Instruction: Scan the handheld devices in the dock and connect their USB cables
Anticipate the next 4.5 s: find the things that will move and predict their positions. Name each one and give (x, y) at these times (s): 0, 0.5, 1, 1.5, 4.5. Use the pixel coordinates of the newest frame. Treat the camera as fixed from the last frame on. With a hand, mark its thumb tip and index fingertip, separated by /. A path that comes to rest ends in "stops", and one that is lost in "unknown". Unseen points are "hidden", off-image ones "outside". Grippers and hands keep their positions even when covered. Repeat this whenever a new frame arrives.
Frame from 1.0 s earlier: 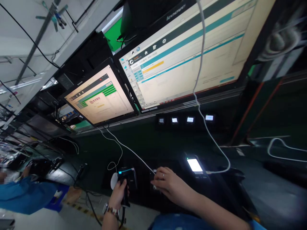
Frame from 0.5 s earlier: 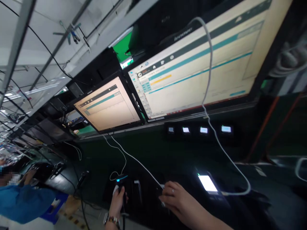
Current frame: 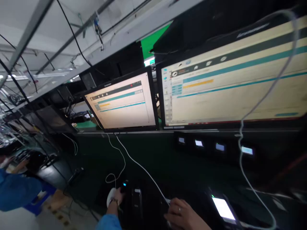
black handheld device: (137, 201) (138, 199) (138, 211) (143, 211) (142, 187)
black handheld device: hidden hidden (191, 217) (191, 217) (211, 224)
white USB cable: (139, 165) (139, 164) (137, 161) (139, 161) (135, 155)
left hand: (126, 188)/(125, 190) (144, 210)/(134, 194) (135, 206)/(145, 210) (138, 204)/(149, 211) (206, 229)/(194, 213)
right hand: (168, 219)/(163, 223) (160, 215)/(158, 216) (154, 207)/(146, 207) (160, 217)/(157, 221) outside

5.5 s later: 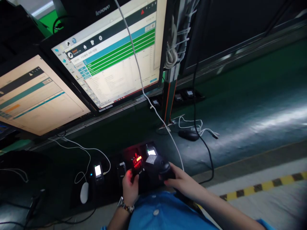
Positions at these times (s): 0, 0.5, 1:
black handheld device: (138, 164) (133, 170) (130, 173)
black barcode scanner: (166, 170) (167, 148) (165, 146)
left hand: (138, 173)/(135, 169) (130, 171)/(129, 165) (124, 175)/(136, 172)
right hand: (166, 182)/(157, 168) (170, 157)/(169, 147) (166, 148)/(166, 148)

